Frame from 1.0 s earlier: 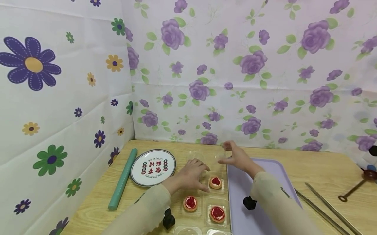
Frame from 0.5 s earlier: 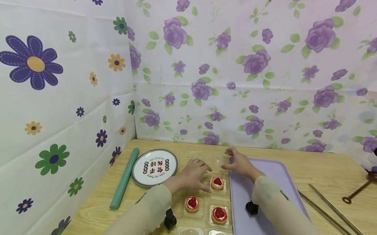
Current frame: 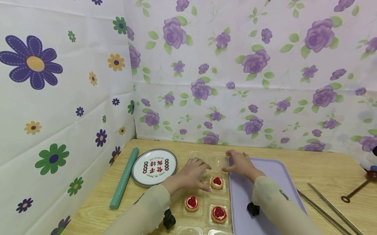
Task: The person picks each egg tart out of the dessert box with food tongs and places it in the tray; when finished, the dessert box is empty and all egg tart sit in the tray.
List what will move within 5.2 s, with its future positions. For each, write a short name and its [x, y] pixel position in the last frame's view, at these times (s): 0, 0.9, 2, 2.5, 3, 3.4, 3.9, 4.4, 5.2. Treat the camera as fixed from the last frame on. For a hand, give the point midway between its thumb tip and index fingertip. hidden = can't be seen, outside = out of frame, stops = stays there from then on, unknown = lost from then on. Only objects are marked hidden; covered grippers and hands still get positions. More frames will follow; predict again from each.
metal food tongs: [334, 214] [334, 214] [334, 214] [334, 214] [334, 214] [334, 214] [332, 217] [332, 218] [337, 207]
left hand: [209, 177] [208, 180] [211, 201] [209, 203] [210, 204] [210, 204] stops
right hand: [221, 160] [226, 155] [274, 176] [297, 191] [317, 196] [324, 200] [329, 214] [330, 217] [336, 208]

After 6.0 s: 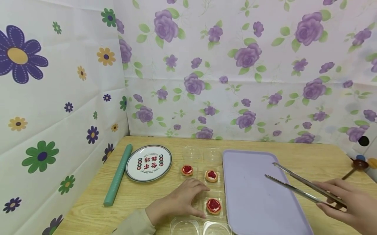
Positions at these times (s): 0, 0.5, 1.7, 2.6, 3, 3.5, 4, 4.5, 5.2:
metal food tongs: [310, 190] [277, 199] [251, 207] [257, 204] [265, 201] [278, 203] [289, 209] [298, 215] [304, 216]
egg tart with red topping: [214, 206] [214, 206] [214, 206] [216, 201] [225, 193] [239, 191] [253, 195] [262, 202] [263, 204]
right hand: [308, 193] [275, 199] [241, 205] [243, 201] [254, 200] [270, 203] [286, 210] [296, 216] [299, 213]

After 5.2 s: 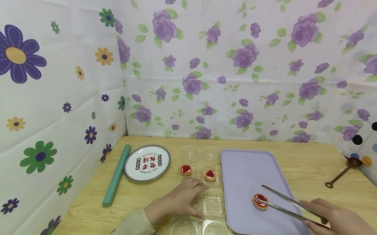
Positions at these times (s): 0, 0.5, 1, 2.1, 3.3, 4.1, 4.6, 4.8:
metal food tongs: [301, 211] [292, 200] [275, 190] [228, 195] [230, 195] [256, 192] [274, 198] [279, 202]
egg tart with red topping: hidden [187, 197] [187, 197] [187, 197] [190, 194] [212, 183] [229, 186] [233, 190]
left hand: [205, 199] [200, 196] [188, 192] [179, 192] unknown
right hand: [296, 210] [287, 200] [262, 188] [217, 193] [216, 194] [241, 188] [259, 196] [263, 201]

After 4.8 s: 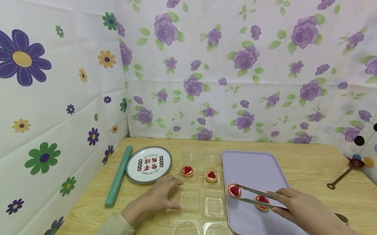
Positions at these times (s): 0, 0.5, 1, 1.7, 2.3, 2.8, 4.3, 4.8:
metal food tongs: [280, 203] [286, 210] [286, 213] [285, 205] [273, 188] [258, 178] [249, 178] [261, 178]
egg tart with red topping: [234, 191] [240, 198] [240, 201] stops
egg tart with red topping: [211, 176] [211, 176] [211, 176] [211, 176] [211, 176] [211, 176] [213, 176] [222, 172]
right hand: [264, 202] [269, 209] [271, 211] [272, 202] [259, 185] [246, 176] [236, 177] [246, 176]

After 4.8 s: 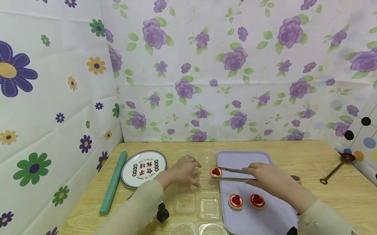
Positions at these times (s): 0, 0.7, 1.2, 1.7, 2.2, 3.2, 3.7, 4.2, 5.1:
metal food tongs: [254, 177] [280, 184] [290, 191] [292, 195] [293, 192] [263, 183] [235, 174] [218, 173] [214, 172]
egg tart with red topping: [216, 172] [238, 174] [247, 181] [249, 185] stops
left hand: [199, 175] [199, 175] [200, 174] [198, 174] [190, 169] [181, 170] stops
right hand: [240, 176] [265, 183] [274, 190] [276, 193] [280, 190] [250, 180] [225, 173] [208, 172] [202, 173]

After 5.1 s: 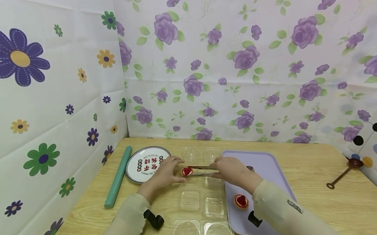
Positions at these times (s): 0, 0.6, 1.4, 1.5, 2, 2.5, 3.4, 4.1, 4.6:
metal food tongs: [220, 171] [225, 171] [249, 173] [254, 175] [271, 189] [278, 197] [277, 193] [297, 185] [312, 188]
egg tart with red topping: [187, 172] [190, 169] [209, 164] [213, 166] [229, 175] [235, 183] stops
right hand: [209, 172] [213, 170] [236, 171] [239, 173] [255, 185] [261, 194] [268, 190] [289, 182] [305, 184]

